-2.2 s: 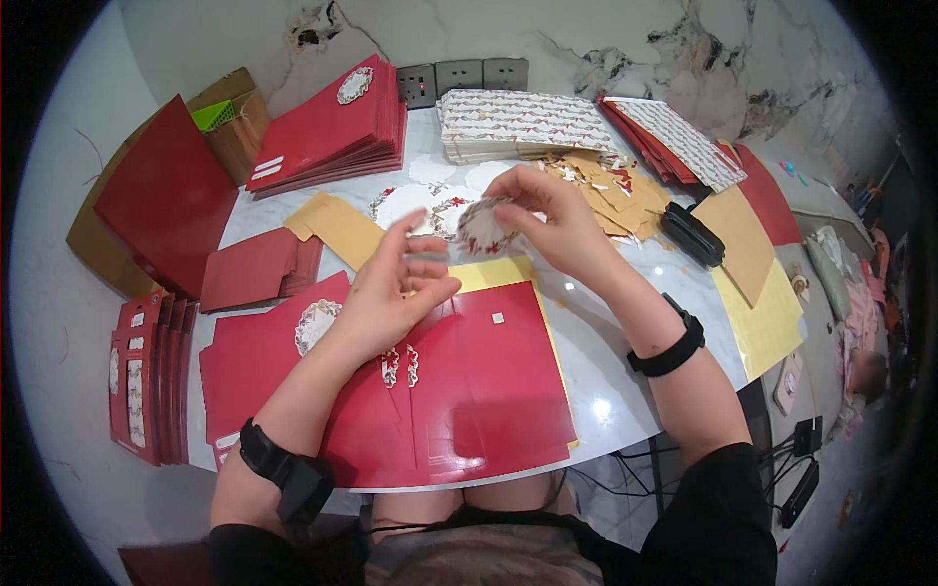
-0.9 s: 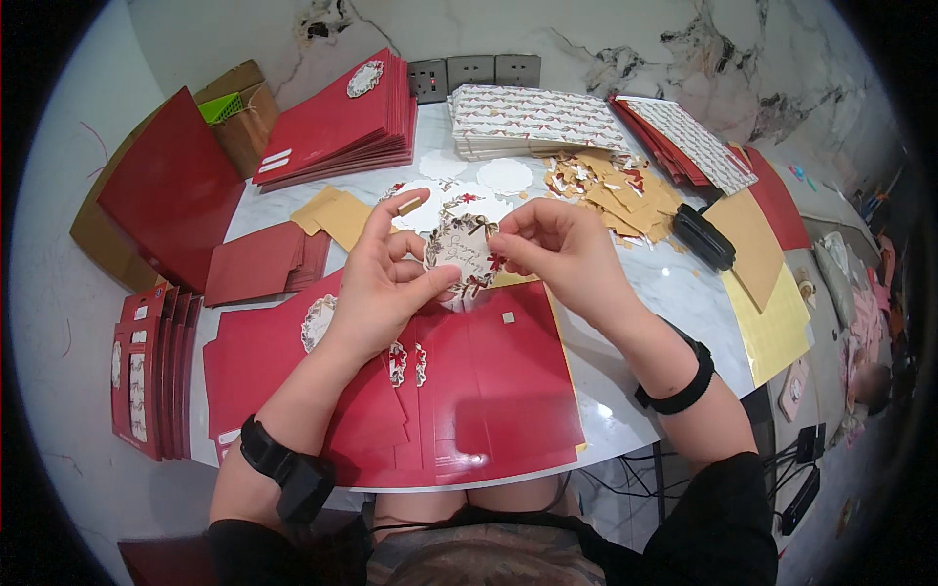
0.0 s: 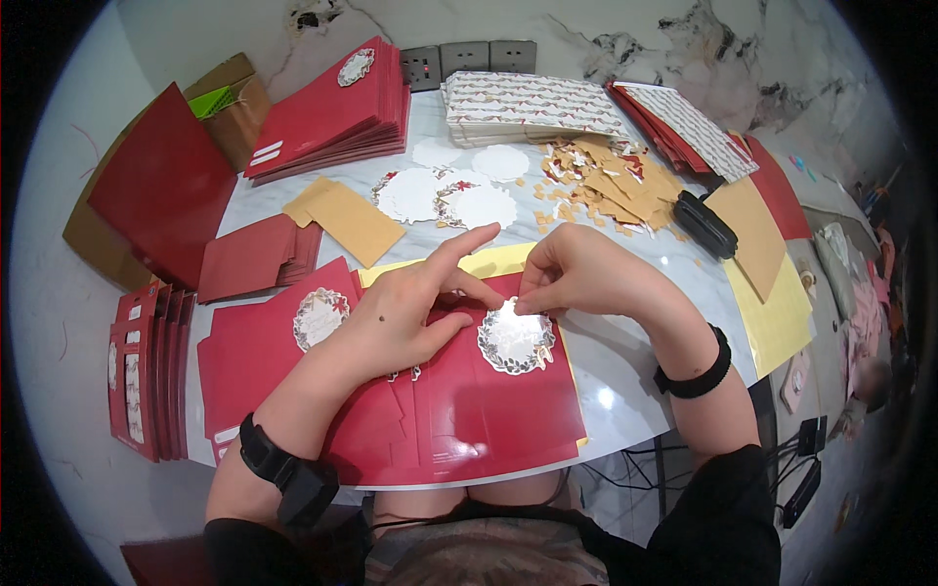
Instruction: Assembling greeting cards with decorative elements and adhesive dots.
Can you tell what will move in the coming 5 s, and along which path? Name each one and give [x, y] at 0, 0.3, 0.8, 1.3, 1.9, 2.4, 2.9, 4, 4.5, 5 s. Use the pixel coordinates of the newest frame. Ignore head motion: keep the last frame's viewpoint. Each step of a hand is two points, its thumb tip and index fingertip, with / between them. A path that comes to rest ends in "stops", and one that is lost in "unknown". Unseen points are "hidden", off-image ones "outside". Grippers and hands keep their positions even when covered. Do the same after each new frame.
round white wreath cutout: [516, 337] [513, 336] [511, 335] [513, 332] [506, 310] [531, 303] [558, 300] hidden hidden hidden
glossy red greeting card: [492, 377] [492, 377] [492, 377] [492, 377] [483, 357] [490, 347] [515, 345] [432, 393] hidden hidden
small adhesive square: hidden hidden hidden hidden hidden hidden hidden [455, 223] [480, 279] [504, 331]
left hand: [464, 321]/[490, 228] [463, 322]/[503, 235] [468, 325]/[517, 249] [472, 306]/[481, 197] [426, 294]/[411, 192] [414, 301]/[407, 202] [403, 258]/[411, 208] [420, 241]/[453, 219] [415, 217]/[441, 217] [474, 339]/[479, 242]
right hand: [524, 310]/[539, 306] [521, 311]/[539, 306] [527, 298]/[543, 284] [528, 278]/[532, 262] [514, 248]/[524, 247] [540, 241]/[552, 236] [565, 247]/[563, 243] [480, 226]/[478, 210] [470, 277]/[470, 264] [513, 333]/[513, 330]

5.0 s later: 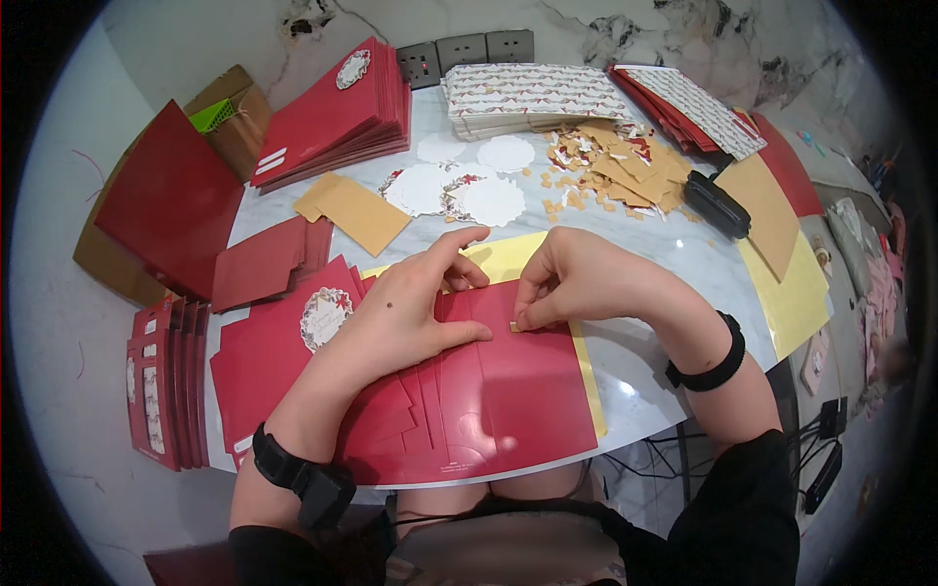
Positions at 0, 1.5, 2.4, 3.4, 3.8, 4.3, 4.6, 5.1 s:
round white wreath cutout: hidden hidden [489, 201] [491, 210] [457, 239] [463, 243] [477, 261] [519, 351]
small adhesive square: [514, 325] hidden [501, 306] [501, 306] [501, 306] [501, 306] [501, 306] hidden
small adhesive square: hidden hidden hidden [401, 191] [385, 194] [390, 197] [402, 201] [418, 212]
left hand: [487, 334]/[487, 236] [483, 335]/[485, 242] [471, 317]/[464, 224] [458, 250]/[431, 183] [446, 243]/[410, 188] [457, 254]/[421, 188] [458, 263]/[425, 194] [465, 275]/[443, 204]
right hand: [526, 326]/[526, 322] [524, 332]/[523, 322] [589, 182]/[588, 169] [521, 186]/[519, 172] [572, 165]/[561, 177] [500, 229]/[494, 199] [500, 252]/[494, 224] [528, 313]/[535, 308]

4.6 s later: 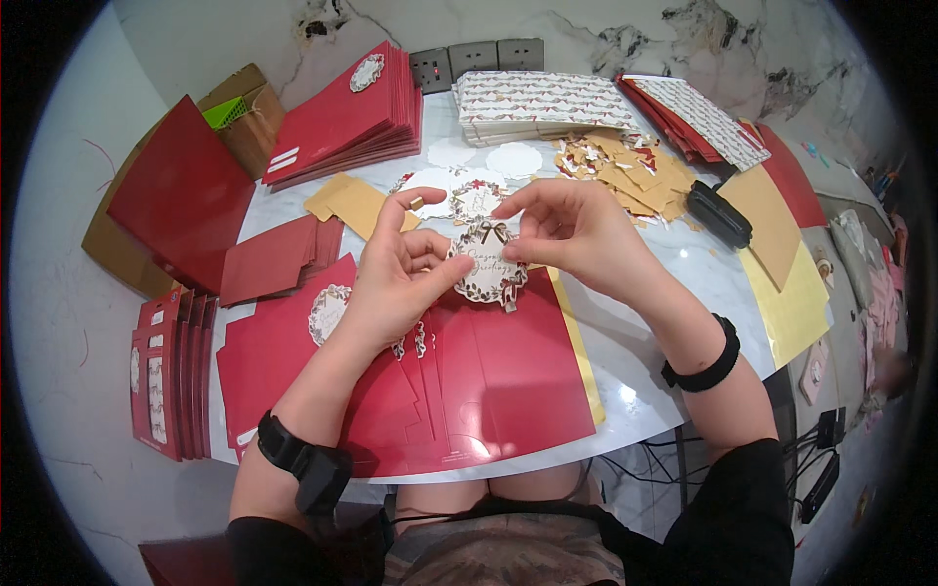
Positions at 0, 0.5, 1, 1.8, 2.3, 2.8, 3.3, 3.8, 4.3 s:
round white wreath cutout: [487, 262] [525, 351] [520, 336] stops
left hand: [468, 263]/[439, 196] [475, 275]/[456, 206] [474, 303]/[482, 226] [482, 314]/[509, 244] [472, 310]/[520, 269] [458, 288]/[470, 230] [443, 280]/[459, 226] [458, 290]/[455, 224] [454, 274]/[444, 216]
right hand: [510, 254]/[504, 227] [535, 314]/[542, 309] [532, 311]/[546, 305] [534, 307]/[548, 302] [539, 298]/[552, 284] [543, 296]/[542, 272] [540, 286]/[538, 269] [534, 274]/[532, 262] [527, 265]/[539, 262]

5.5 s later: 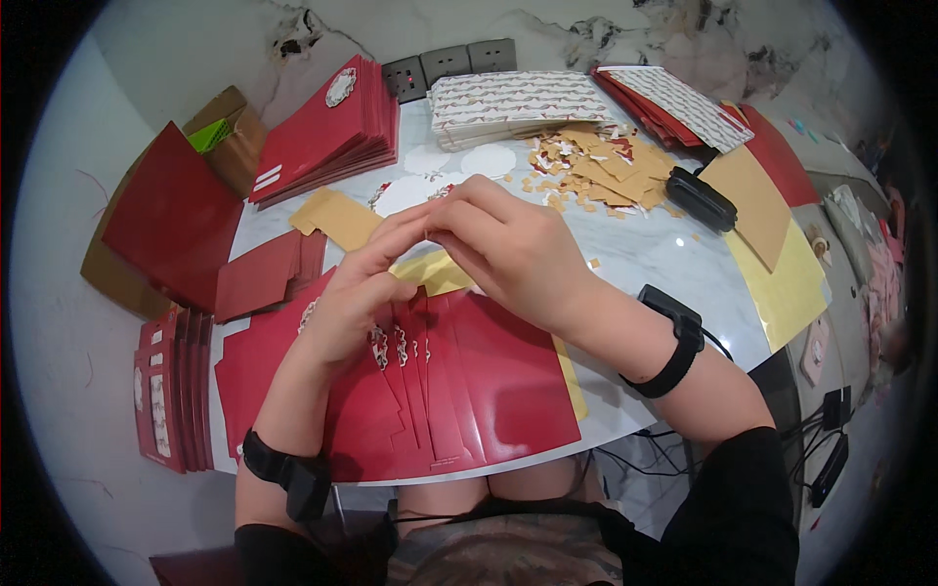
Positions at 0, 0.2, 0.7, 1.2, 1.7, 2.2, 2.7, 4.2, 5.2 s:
round white wreath cutout: [453, 206] [453, 206] [453, 206] [453, 206] [453, 206] [453, 206] [453, 206] [481, 206] [421, 233]
small adhesive square: [428, 230] [452, 259] [498, 314] stops
left hand: [404, 290]/[445, 220] [399, 294]/[447, 205] [449, 318]/[462, 266] [466, 331]/[465, 284] [471, 333]/[466, 285] [466, 332]/[463, 286] [464, 333]/[460, 285] [470, 330]/[464, 283] [424, 237]/[424, 235]
right hand: [449, 246]/[434, 229] [461, 235]/[452, 220] [501, 290]/[509, 289] [511, 310]/[514, 306] [499, 296]/[502, 283] [501, 328]/[505, 319] [557, 233]/[560, 222] [492, 231]/[501, 200] [505, 200]/[511, 238]

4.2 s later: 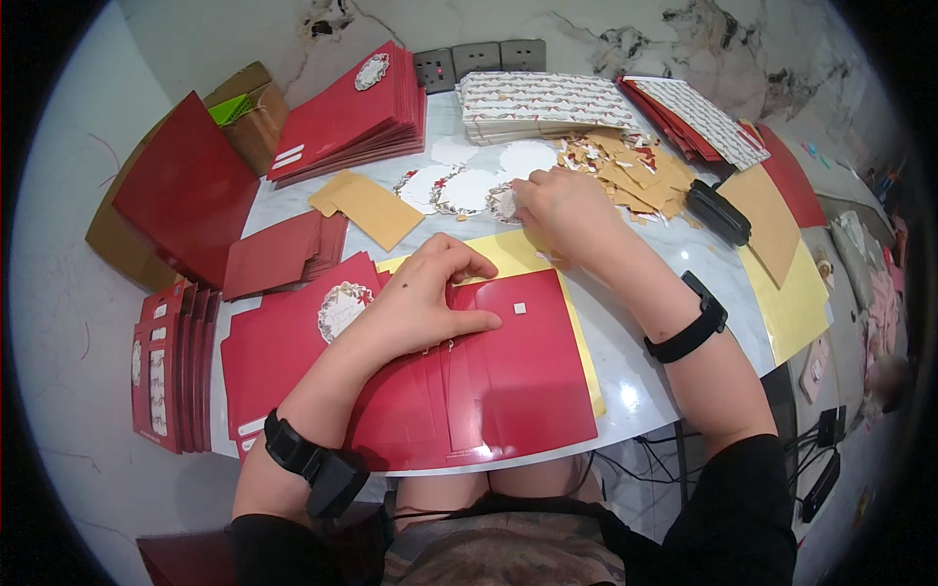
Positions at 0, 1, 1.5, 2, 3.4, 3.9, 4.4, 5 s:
round white wreath cutout: [507, 201] [452, 221] [488, 261] [504, 294] [529, 332] [530, 332] [530, 328] [487, 314]
glossy red greeting card: [519, 365] [519, 365] [519, 365] [519, 365] [519, 365] [519, 365] [527, 361] [500, 352]
left hand: [490, 323]/[487, 275] [454, 225]/[452, 224] [476, 267]/[432, 255] [491, 296]/[485, 260] [476, 320]/[514, 306] [480, 327]/[507, 312] [460, 282]/[450, 262] [429, 255]/[423, 233]
right hand: [515, 226]/[525, 197] [533, 197]/[535, 235] [507, 239]/[507, 234] [522, 272]/[535, 259] [545, 315]/[557, 304] [549, 293]/[555, 271] [549, 278]/[550, 259] [498, 249]/[511, 251]

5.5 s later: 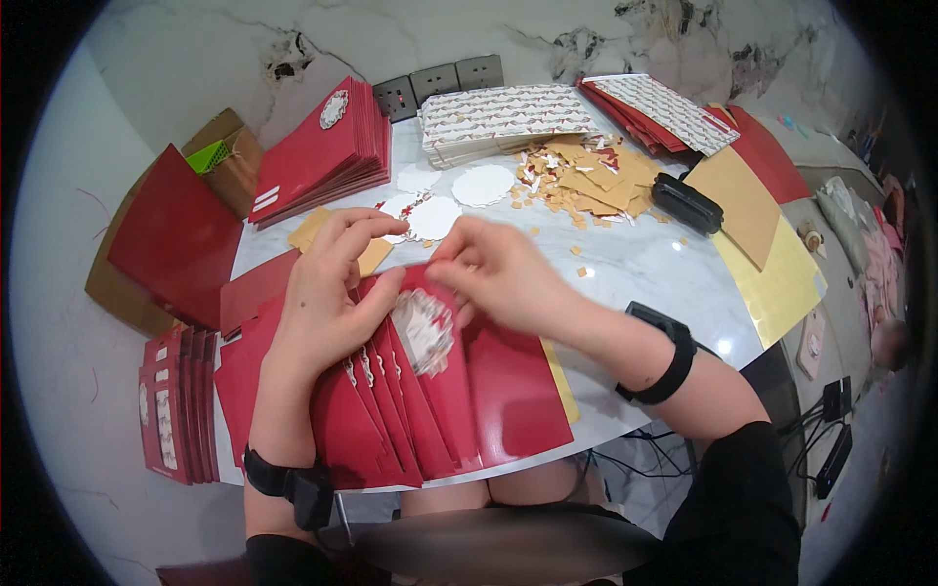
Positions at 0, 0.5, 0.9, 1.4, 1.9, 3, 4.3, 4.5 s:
glossy red greeting card: [437, 372] [417, 388] stops
tan adhesive dot sheet: [317, 233] [317, 233] [338, 240] [310, 221] [422, 222] [399, 232] [340, 230] [322, 246]
left hand: [397, 274]/[399, 234] [393, 280]/[379, 272] [367, 273]/[332, 233] [318, 230]/[315, 230] [377, 296]/[401, 284] [396, 276]/[376, 233] [372, 235]/[355, 218] [312, 226]/[278, 217]
right hand: [432, 274]/[441, 270] [475, 239]/[473, 236] [482, 244]/[485, 240] [473, 241]/[483, 243] [477, 198]/[476, 173] [466, 238]/[460, 198] [468, 237]/[459, 224] [466, 240]/[455, 230]

